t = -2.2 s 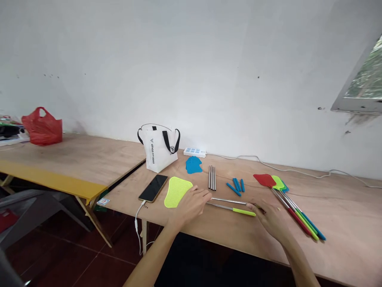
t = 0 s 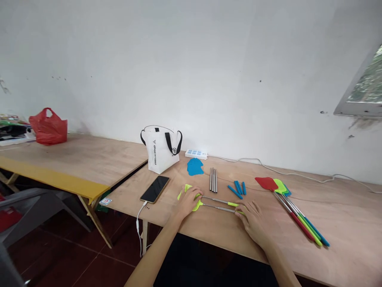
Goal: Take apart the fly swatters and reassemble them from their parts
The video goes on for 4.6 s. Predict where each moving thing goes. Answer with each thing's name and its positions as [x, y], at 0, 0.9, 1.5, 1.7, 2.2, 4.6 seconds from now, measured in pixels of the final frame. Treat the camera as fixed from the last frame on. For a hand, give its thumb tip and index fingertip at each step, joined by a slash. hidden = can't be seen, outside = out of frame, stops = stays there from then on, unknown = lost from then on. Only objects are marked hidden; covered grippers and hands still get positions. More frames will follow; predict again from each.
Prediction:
neon yellow fly swatter: [217, 207] [225, 206] [225, 203] [229, 204] [236, 202] [232, 202]
left hand: [200, 196]/[203, 198] [222, 208]/[220, 209] [214, 204]/[212, 205] [211, 203]/[210, 203] [203, 197]/[197, 197] [209, 196]/[205, 200]
right hand: [238, 212]/[235, 213] [254, 211]/[251, 210] [257, 213]/[256, 213] [274, 213]/[271, 211] unknown

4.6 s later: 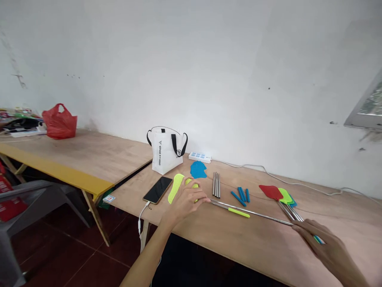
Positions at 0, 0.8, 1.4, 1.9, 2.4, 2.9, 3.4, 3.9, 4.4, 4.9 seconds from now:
neon yellow fly swatter: [238, 209] [226, 214] [229, 211] [228, 212] [239, 211] [239, 206] [242, 210] [246, 211] [253, 214] [248, 217]
left hand: [214, 201]/[209, 205] [227, 215]/[221, 216] [218, 208]/[216, 209] [223, 211]/[216, 212] [214, 207]/[208, 209] [209, 196]/[206, 201] [212, 203]/[209, 205] [212, 204]/[212, 203] [213, 208]/[210, 203] [222, 219]/[216, 216]
right hand: [293, 231]/[288, 226] [240, 217]/[235, 219] [242, 218]/[240, 218] [244, 219]/[238, 217] unknown

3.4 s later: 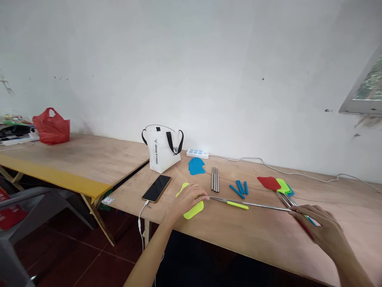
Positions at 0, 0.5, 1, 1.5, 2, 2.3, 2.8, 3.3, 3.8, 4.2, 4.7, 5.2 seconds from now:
neon yellow fly swatter: [240, 203] [244, 203] [251, 206] [246, 209] [240, 199] [237, 201] [225, 206] [219, 204] [214, 205] stops
left hand: [210, 198]/[207, 201] [210, 199]/[211, 198] [212, 202]/[208, 199] [221, 213]/[215, 210] [214, 196]/[215, 186] [216, 197]/[213, 201] [221, 205]/[219, 209] [212, 204]/[207, 204] [208, 204]/[206, 201] [193, 192]/[193, 187] [186, 189]/[187, 185] [186, 189]/[187, 187]
right hand: [293, 216]/[290, 212] [299, 217]/[293, 213] [312, 221]/[302, 214] [287, 217]/[282, 212] [283, 211]/[278, 206] [275, 210]/[272, 206] [239, 210]/[234, 209] [240, 211]/[239, 212] [236, 212]/[232, 209] [237, 211]/[237, 209] [242, 213]/[241, 213] [242, 213]/[241, 210]

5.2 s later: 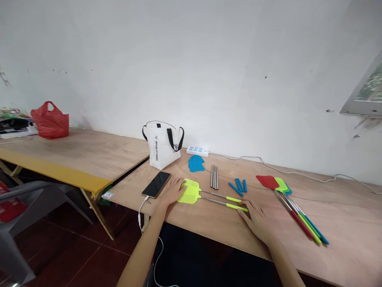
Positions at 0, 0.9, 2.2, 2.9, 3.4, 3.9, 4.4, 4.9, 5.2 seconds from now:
neon yellow fly swatter: [213, 194] [213, 194] [213, 194] [213, 197] [213, 197] [213, 200] [216, 206] [229, 201] [275, 191]
neon yellow fly swatter: [213, 201] [213, 201] [213, 201] [213, 201] [213, 201] [214, 204] [216, 209] [229, 203] [273, 193]
left hand: [186, 186]/[187, 184] [186, 186]/[187, 184] [186, 186]/[187, 183] [186, 186]/[187, 182] [185, 186]/[186, 185] [188, 188]/[188, 186] [193, 194]/[194, 190] [189, 183]/[188, 180] [190, 184]/[190, 183]
right hand: [241, 210]/[239, 207] [241, 209]/[239, 207] [241, 209]/[240, 200] [241, 209]/[241, 205] [240, 210]/[238, 204] [232, 210]/[229, 205] [225, 211]/[224, 210] [240, 207]/[238, 207] [279, 202]/[282, 204]

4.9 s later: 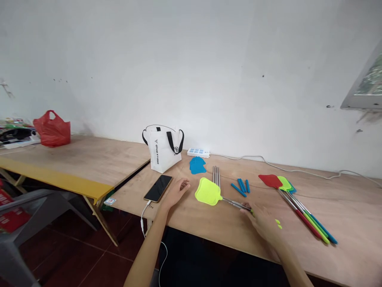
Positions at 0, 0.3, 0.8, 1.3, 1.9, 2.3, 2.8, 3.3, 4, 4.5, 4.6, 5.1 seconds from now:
neon yellow fly swatter: [232, 202] [278, 191] [286, 200] stops
neon yellow fly swatter: [232, 204] [276, 192] [280, 204] [280, 202] stops
pair of metal rods: [214, 175] [214, 175] [214, 175] [214, 175] [214, 175] [214, 175] [214, 175] [214, 175] [215, 176] [218, 178] [219, 178] [222, 179]
left hand: [190, 185]/[190, 182] [191, 187]/[191, 185] [191, 189]/[191, 187] [192, 189]/[192, 189] [191, 189]/[192, 189] [192, 190]/[192, 191] [217, 206]/[218, 199] [207, 177]/[205, 171] [213, 185]/[214, 185] [224, 192]/[221, 182] [226, 192]/[223, 184] [222, 188]/[224, 184]
right hand: [243, 208]/[241, 208] [283, 201]/[285, 203] [293, 217]/[287, 208] [297, 216]/[293, 214] [284, 209]/[283, 201] [253, 213]/[251, 202] [252, 213]/[249, 202] [238, 193]/[233, 184] [239, 192]/[232, 182] [236, 188]/[230, 183] [235, 188]/[230, 183] [226, 192]/[220, 184]

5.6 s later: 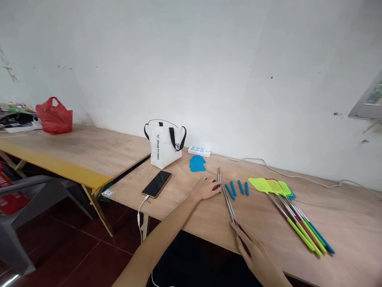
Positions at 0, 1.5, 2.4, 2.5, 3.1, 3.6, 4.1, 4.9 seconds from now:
pair of metal rods: [230, 207] [198, 206] [198, 206] [198, 206] [198, 206] [198, 206] [194, 207] [214, 216]
pair of blue handle grips: [232, 191] [230, 190] [233, 187] [233, 188] [233, 187] [235, 194] [239, 205] [239, 205]
pair of blue swatter heads: [198, 165] [198, 165] [199, 163] [198, 164] [192, 169] [193, 173] [192, 176] [185, 180]
left hand: [221, 189]/[223, 185] [213, 178]/[217, 176] [208, 171]/[204, 165] [208, 171]/[203, 167] [204, 171]/[198, 164] [203, 174]/[199, 169] [202, 175]/[200, 173] [194, 183]/[195, 181]
right hand: [239, 241]/[229, 223] [227, 195]/[222, 190] [232, 196]/[226, 189] [231, 196]/[225, 189] [231, 197]/[225, 190] [236, 203]/[229, 199] [212, 216]/[206, 205] [241, 225]/[231, 220]

